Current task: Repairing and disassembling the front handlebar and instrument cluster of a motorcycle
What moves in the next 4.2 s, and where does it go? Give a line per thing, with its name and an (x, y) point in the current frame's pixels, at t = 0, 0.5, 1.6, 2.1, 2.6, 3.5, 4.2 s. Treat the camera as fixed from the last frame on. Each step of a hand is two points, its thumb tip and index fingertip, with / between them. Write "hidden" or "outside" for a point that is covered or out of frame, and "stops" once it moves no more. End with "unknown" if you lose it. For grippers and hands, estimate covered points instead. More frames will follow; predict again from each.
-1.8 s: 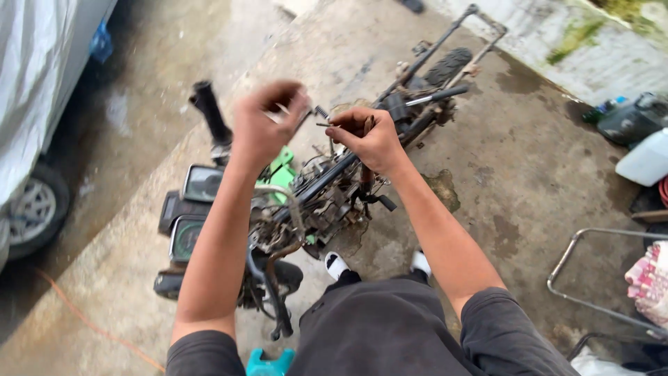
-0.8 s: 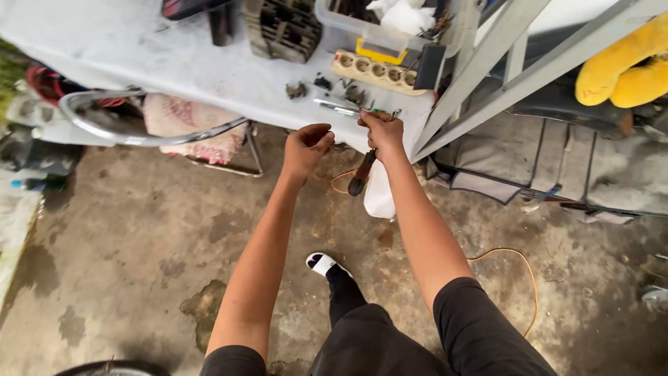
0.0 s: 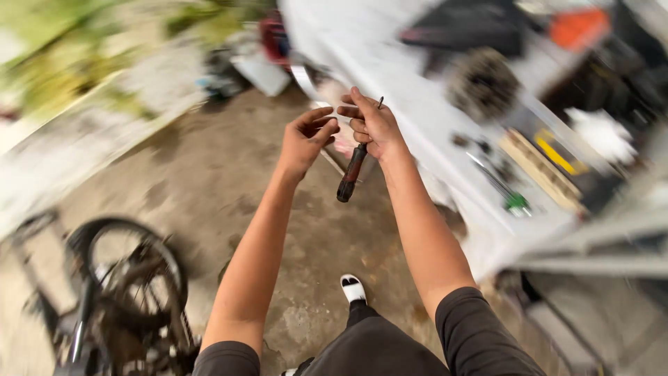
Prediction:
dark-handled screwdriver: (358, 157) outside outside outside outside outside outside
left hand: (337, 124)/(333, 112) outside outside outside outside outside outside
right hand: (353, 89)/(345, 101) outside outside outside outside outside outside

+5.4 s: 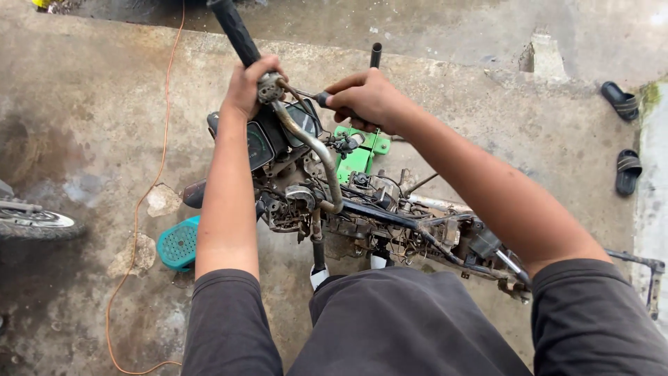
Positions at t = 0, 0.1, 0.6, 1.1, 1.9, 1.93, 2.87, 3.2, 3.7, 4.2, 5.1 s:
dark-handled screwdriver: (322, 99) (321, 98) (324, 99) (381, 147) (413, 162) (442, 152) (350, 175) (424, 154) (395, 130) (306, 175) (309, 116)
motorcycle handlebar with instrument cluster: (316, 148) (316, 149) (312, 148) (309, 157) (313, 167) (314, 168) (302, 166) (298, 165) (301, 164) (288, 164) (303, 146)
left hand: (274, 57)/(278, 70) (280, 62)/(282, 74) (287, 70)/(286, 72) (295, 91)/(291, 92) (301, 108)/(293, 105) (302, 109)/(295, 106) (288, 120)/(279, 118) (279, 117)/(273, 115) (278, 120)/(273, 116) (263, 118)/(263, 111) (252, 72)/(253, 72)
right hand: (328, 101)/(322, 96) (328, 101)/(323, 97) (335, 113)/(325, 98) (385, 141)/(384, 125) (401, 159)/(402, 158) (441, 148)/(449, 147) (349, 194)/(346, 164) (353, 193)/(352, 168) (362, 171)/(365, 128) (317, 196)/(307, 163) (321, 123)/(308, 109)

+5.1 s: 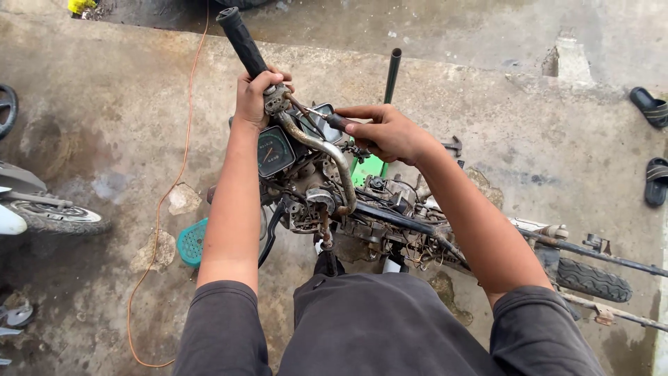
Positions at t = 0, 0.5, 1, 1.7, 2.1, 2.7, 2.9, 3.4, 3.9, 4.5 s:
dark-handled screwdriver: (334, 121) (324, 129) (330, 124) (333, 135) (334, 134) (340, 139) (342, 135) (329, 156) (319, 145) (388, 127)
motorcycle handlebar with instrument cluster: (326, 149) (327, 152) (323, 151) (324, 158) (320, 154) (325, 160) (326, 158) (319, 157) (313, 152) (334, 169)
left hand: (279, 78)/(280, 79) (282, 79)/(281, 81) (281, 80)/(281, 83) (289, 84)/(288, 87) (288, 84)/(288, 88) (290, 90)/(290, 94) (290, 88)/(289, 92) (286, 86)/(284, 88) (288, 85)/(286, 86) (323, 107)/(314, 115)
right hand: (346, 129)/(333, 115) (330, 137)/(324, 120) (345, 130)/(330, 117) (345, 137)/(331, 124) (345, 136)/(332, 124) (349, 152)/(331, 136) (352, 151)/(332, 137) (335, 170)/(329, 147) (320, 165)/(316, 136) (367, 147)/(371, 137)

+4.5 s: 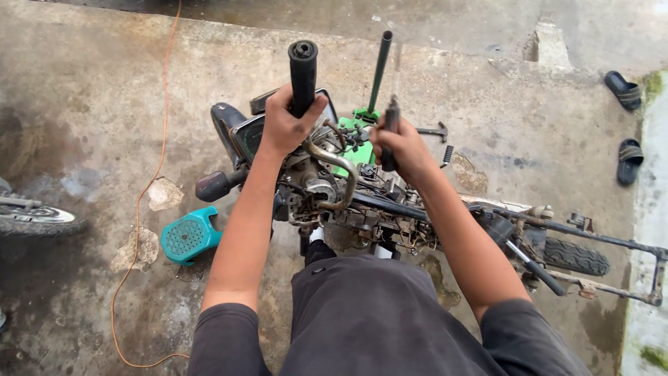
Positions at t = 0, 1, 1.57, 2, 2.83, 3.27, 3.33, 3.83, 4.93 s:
dark-handled screwdriver: (391, 117) (337, 111) (429, 143) (483, 180) (510, 237) (475, 225) (475, 228) (487, 261) hidden
motorcycle handlebar with instrument cluster: (334, 162) (323, 164) (331, 177) (340, 184) (340, 184) (352, 192) (355, 193) (378, 251) hidden
left hand: (322, 97)/(313, 105) (300, 93)/(320, 113) (298, 118)/(323, 127) (292, 112)/(319, 120) (285, 132)/(298, 130) (305, 153)/(315, 143) (309, 151)/(317, 142) (393, 182)/(384, 150) outside
right hand: (370, 139)/(373, 127) (329, 135)/(335, 141) (427, 134)/(406, 148) (474, 179)/(464, 185) (497, 241)/(503, 240) (464, 233)/(473, 237) (467, 232)/(474, 236) (510, 285)/(506, 282) outside

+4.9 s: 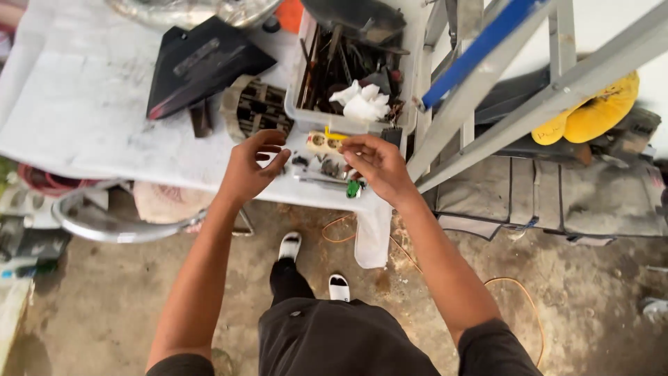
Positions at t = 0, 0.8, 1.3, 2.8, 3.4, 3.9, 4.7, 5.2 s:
dusty black plastic side cover: (355, 15) (355, 15) (355, 15) (342, 9) (282, 2) (206, 79) (206, 61) (206, 61)
left hand: (290, 153)/(283, 136) (307, 53)/(312, 38) (334, 27)/(328, 31) (319, 43)/(313, 40) (233, 28)/(224, 22) (158, 51)/(125, 47) (343, 35)/(345, 32) (340, 17)/(342, 18)
right hand: (344, 154)/(341, 141) (319, 81)/(315, 71) (342, 53)/(340, 37) (362, 21)/(377, 35) (327, 11)/(335, 9) (360, 42)/(365, 41) (379, 18)/(381, 18) (370, 34)/(374, 26)

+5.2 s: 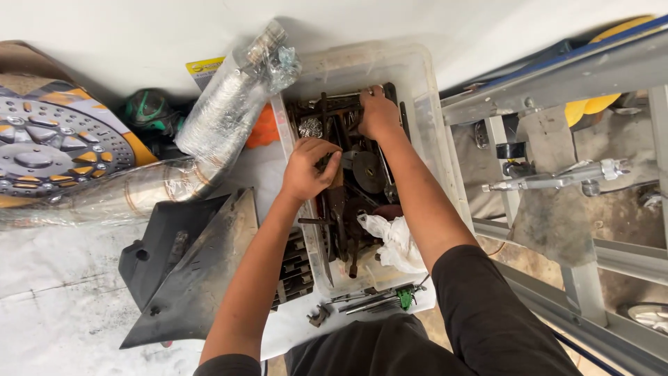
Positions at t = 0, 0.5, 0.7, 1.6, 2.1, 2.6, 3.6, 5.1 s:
metal combination wrench: hidden hidden hidden hidden (361, 109) (379, 130) hidden hidden
left hand: (340, 153)/(341, 150) (337, 150)/(340, 146) (338, 152)/(337, 131) (306, 145)/(311, 136) (305, 143)/(311, 134) (305, 145)/(311, 134) (306, 145)/(313, 135) (312, 140)/(316, 128)
right hand: (364, 116)/(365, 103) (361, 123)/(361, 98) (345, 128)/(347, 115) (356, 106)/(370, 114) (383, 98)/(386, 97) (420, 108)/(412, 103) (353, 117)/(364, 108) (360, 119)/(362, 107)

